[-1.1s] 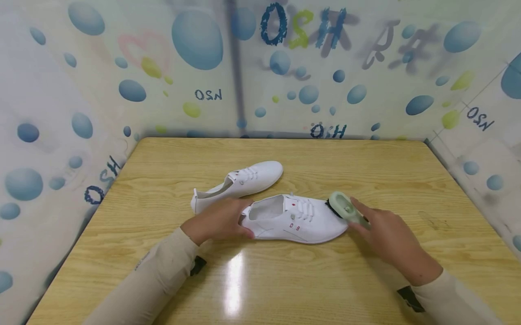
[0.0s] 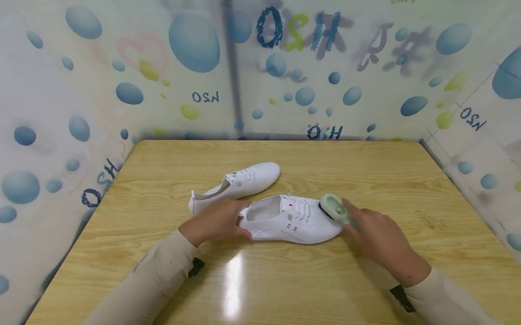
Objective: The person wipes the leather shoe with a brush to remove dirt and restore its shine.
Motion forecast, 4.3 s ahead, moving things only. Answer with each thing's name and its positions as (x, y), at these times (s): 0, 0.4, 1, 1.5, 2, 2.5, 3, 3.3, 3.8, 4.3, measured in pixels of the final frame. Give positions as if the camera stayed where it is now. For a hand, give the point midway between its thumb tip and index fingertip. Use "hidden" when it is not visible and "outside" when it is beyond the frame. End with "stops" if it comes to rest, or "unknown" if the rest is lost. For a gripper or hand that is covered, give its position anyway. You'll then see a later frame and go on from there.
pale green shoe brush: (336, 210) (348, 222) (335, 211) (345, 214) (335, 212) (343, 208) (337, 224) (334, 210) (347, 216) (347, 207)
right hand: (338, 215) (348, 226) (337, 217) (346, 219) (337, 216) (344, 214) (338, 226) (335, 216) (346, 220) (348, 213)

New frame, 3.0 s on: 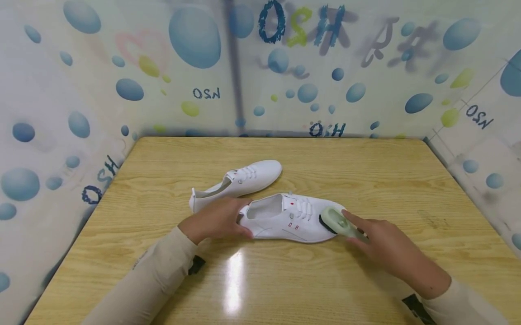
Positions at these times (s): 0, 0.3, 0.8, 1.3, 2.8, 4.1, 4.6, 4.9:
white leather shoe: (292, 219) (292, 219) (291, 219) (293, 220) (293, 219) (286, 228) (284, 237) (285, 238)
pale green shoe brush: (339, 223) (336, 210) (349, 215) (349, 207) (341, 197) (316, 213) (277, 220) (276, 222)
left hand: (248, 225) (249, 225) (250, 220) (248, 226) (247, 211) stops
right hand: (340, 226) (337, 216) (348, 220) (351, 213) (346, 203) (323, 216) (286, 221) (287, 222)

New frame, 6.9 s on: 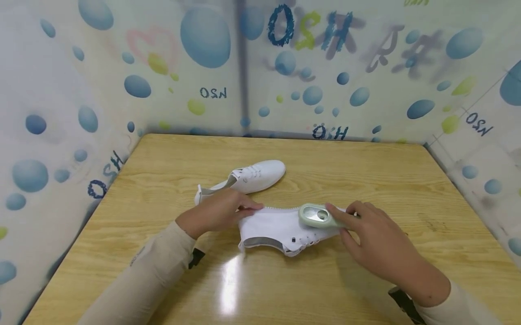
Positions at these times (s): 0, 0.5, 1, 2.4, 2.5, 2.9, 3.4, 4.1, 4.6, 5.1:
white leather shoe: (290, 229) (289, 234) (289, 231) (294, 228) (295, 228) (297, 213) (309, 200) (349, 188) (362, 188) (362, 188)
pale green shoe brush: (319, 217) (295, 216) (305, 214) (333, 200) (339, 201) (347, 205) (333, 231) (331, 245) (332, 247) (318, 235)
left hand: (255, 211) (255, 211) (255, 211) (250, 219) (251, 220) (261, 216) (275, 214) (316, 200) (327, 201) (262, 187)
right hand: (326, 219) (304, 217) (314, 216) (341, 207) (347, 207) (355, 212) (341, 232) (337, 245) (338, 247) (324, 237)

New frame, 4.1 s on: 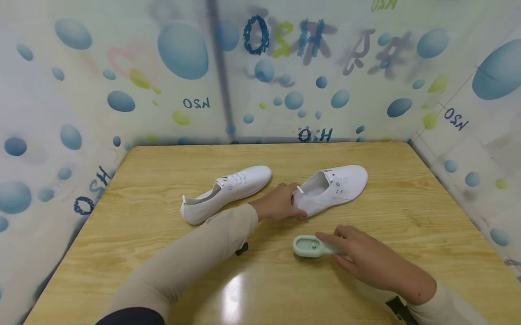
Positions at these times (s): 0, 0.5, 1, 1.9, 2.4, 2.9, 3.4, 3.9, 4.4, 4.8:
white leather shoe: (332, 189) (345, 188) stops
white leather shoe: (227, 191) (227, 191) (227, 191) (227, 191) (240, 212) (245, 229) (253, 217) stops
pale green shoe brush: (313, 246) (314, 248) (300, 237) (294, 231) (290, 234) (270, 241) (253, 231) (238, 225) (236, 223) (250, 226)
left hand: (301, 203) (310, 203) (243, 193) (197, 211) (206, 229) (213, 238) (220, 227) (221, 228) stops
right hand: (319, 246) (320, 248) (306, 239) (299, 232) (297, 236) (280, 244) (263, 236) (247, 228) (245, 227) (259, 227)

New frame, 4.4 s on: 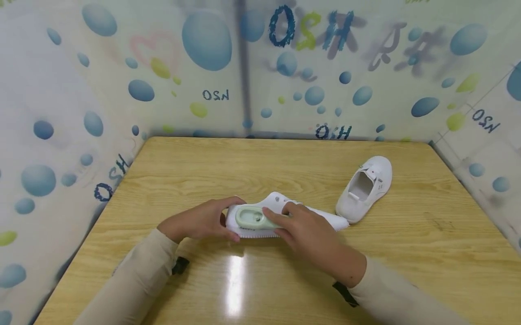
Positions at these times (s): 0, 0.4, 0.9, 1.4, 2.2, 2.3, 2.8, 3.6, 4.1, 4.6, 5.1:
pale green shoe brush: (257, 218) (272, 221) (245, 218) (267, 220) (249, 217) (248, 217) (269, 218) (249, 216) (276, 219) (255, 217) (256, 216)
right hand: (266, 222) (282, 222) (258, 222) (278, 222) (261, 219) (260, 219) (279, 221) (262, 220) (286, 225) (268, 222) (267, 222)

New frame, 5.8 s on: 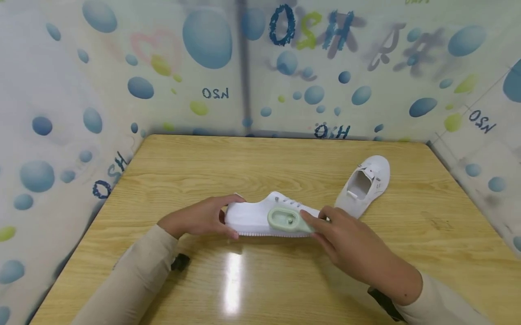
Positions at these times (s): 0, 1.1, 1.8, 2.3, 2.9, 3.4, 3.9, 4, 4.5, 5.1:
pale green shoe brush: (289, 220) (245, 216) (267, 217) (293, 220) (283, 221) (263, 218) (254, 216) (256, 216) (287, 218) (305, 217)
right hand: (302, 227) (259, 221) (280, 224) (307, 229) (298, 227) (276, 224) (268, 221) (270, 222) (300, 227) (318, 226)

